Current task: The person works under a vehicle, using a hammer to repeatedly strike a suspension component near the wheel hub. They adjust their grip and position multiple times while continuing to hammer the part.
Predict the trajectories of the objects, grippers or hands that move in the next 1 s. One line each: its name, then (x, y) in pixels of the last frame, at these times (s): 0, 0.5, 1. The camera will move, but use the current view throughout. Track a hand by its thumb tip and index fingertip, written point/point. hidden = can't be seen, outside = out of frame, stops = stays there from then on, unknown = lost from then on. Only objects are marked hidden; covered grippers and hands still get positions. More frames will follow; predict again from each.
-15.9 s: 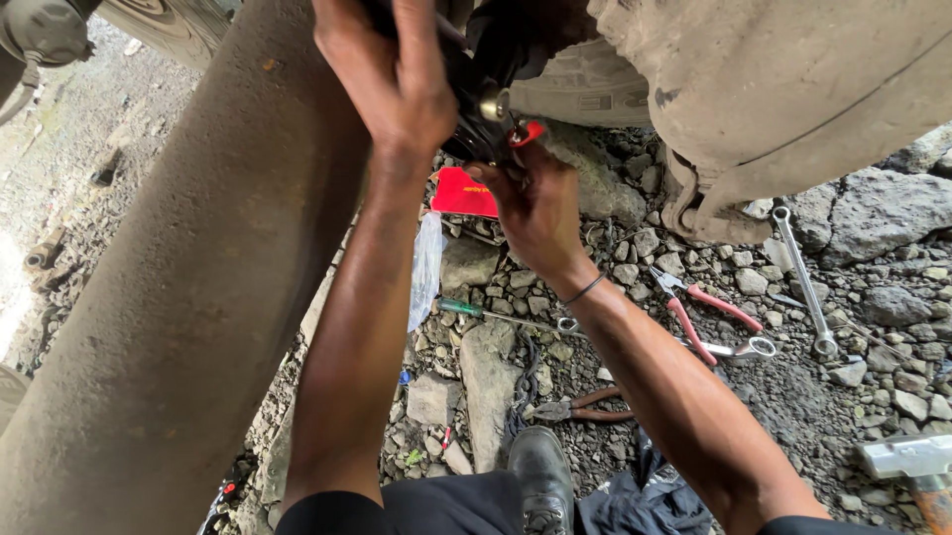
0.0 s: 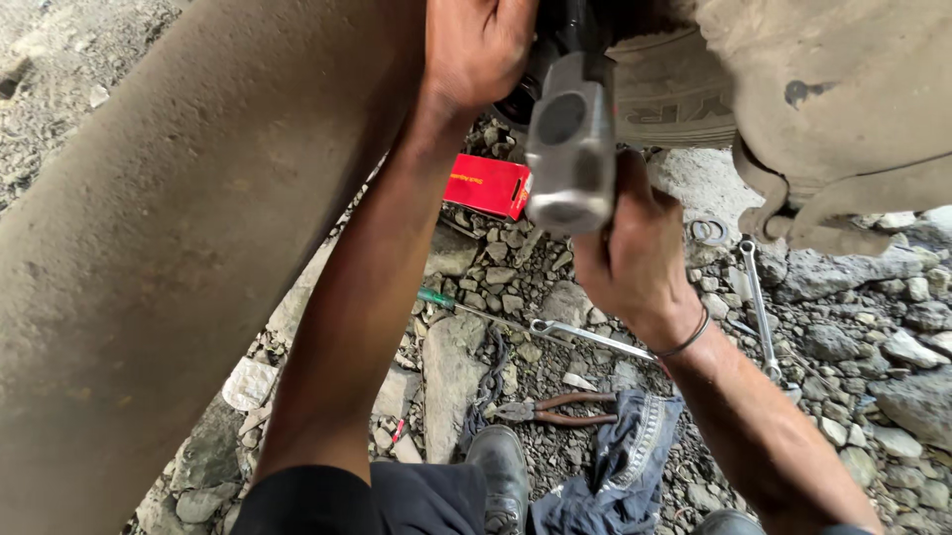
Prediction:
steel sledge hammer with wooden handle: (574, 152) (544, 240) (572, 221)
right hand: (585, 203)/(597, 182) (563, 247)/(582, 214) (582, 245)/(607, 214)

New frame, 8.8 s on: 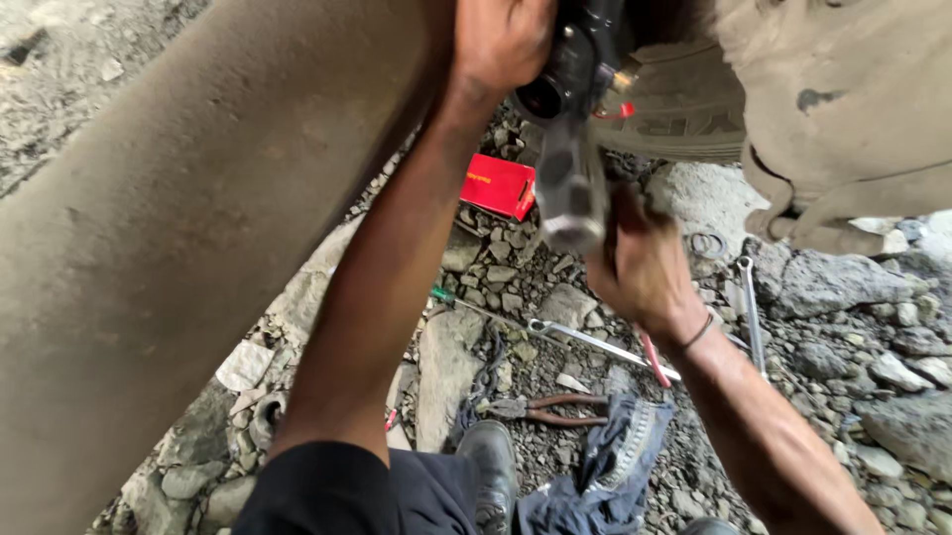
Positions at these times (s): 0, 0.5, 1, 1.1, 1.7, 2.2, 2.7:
steel sledge hammer with wooden handle: (576, 190) (603, 132) (614, 123) (601, 183) (550, 401) (558, 413) (610, 297)
black brake slack adjuster with red tab: (568, 62) (562, 56) (561, 54) (573, 40) (578, 64) stops
left hand: outside/(538, 16) outside outside outside outside outside/(540, 2) outside
right hand: (591, 232)/(606, 214) (612, 200)/(602, 192) (589, 196)/(596, 210) (587, 232)/(594, 240) (560, 312)/(583, 287) (563, 316)/(568, 293) (573, 212)/(582, 205)

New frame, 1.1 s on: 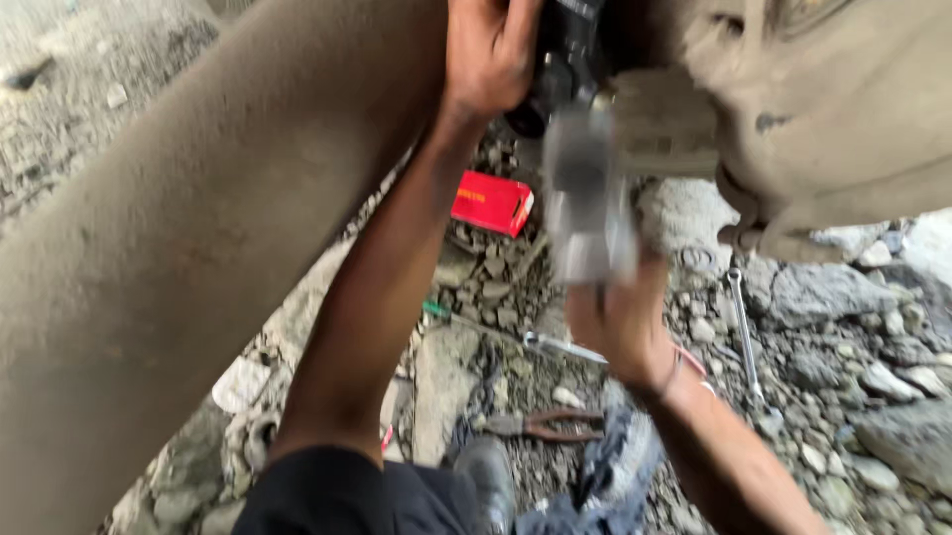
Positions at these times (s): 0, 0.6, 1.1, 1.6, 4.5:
steel sledge hammer with wooden handle: (588, 201) (542, 413) (552, 425) (601, 310) (519, 218)
black brake slack adjuster with red tab: (559, 67) (565, 88) (563, 88) (565, 83) hidden
right hand: (575, 247)/(582, 254) (551, 325)/(572, 300) (554, 329)/(560, 307) (562, 228)/(572, 222) (521, 244)/(533, 234)

